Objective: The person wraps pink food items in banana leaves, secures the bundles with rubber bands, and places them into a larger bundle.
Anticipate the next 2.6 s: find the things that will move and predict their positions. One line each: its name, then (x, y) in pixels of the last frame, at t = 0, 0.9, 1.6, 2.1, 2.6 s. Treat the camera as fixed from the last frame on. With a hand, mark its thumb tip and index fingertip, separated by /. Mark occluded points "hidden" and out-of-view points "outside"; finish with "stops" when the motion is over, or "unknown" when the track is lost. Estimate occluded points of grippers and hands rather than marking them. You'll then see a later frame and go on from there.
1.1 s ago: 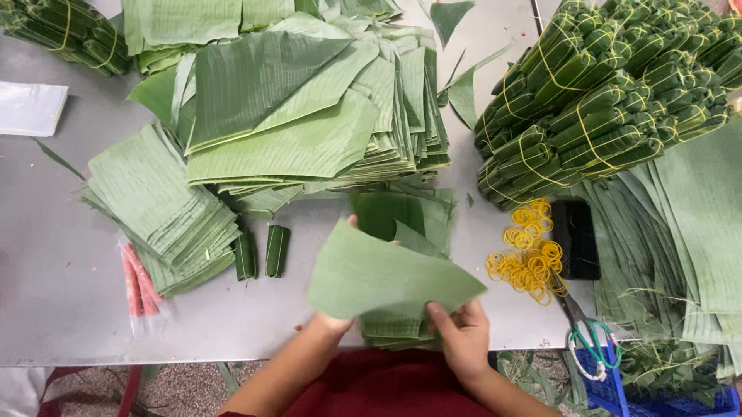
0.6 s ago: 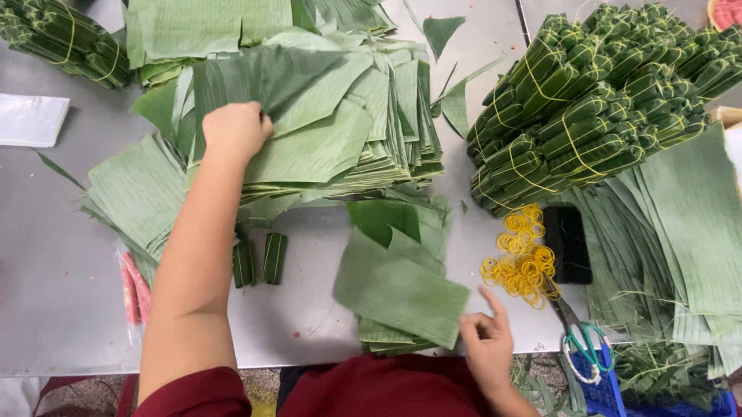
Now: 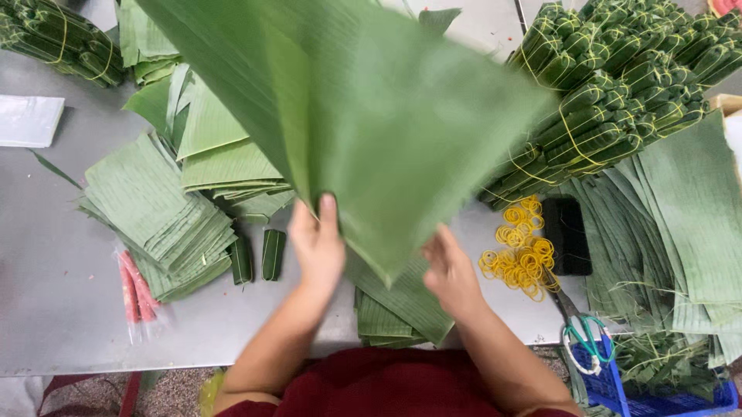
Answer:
large dark green banana leaf: (359, 122) (342, 203) (386, 195) (256, 221) (381, 229)
dark green banana leaf piece: hidden (479, 172) (533, 168) (580, 164) (410, 202)
left hand: (325, 194)/(321, 175) (290, 213)/(314, 192) (413, 261)/(410, 244) (329, 252)/(350, 267) (428, 270)/(427, 252)
right hand: (420, 261)/(425, 220) (501, 191)/(498, 180) (442, 222)/(442, 209) (559, 183)/(549, 173) (420, 248)/(426, 229)

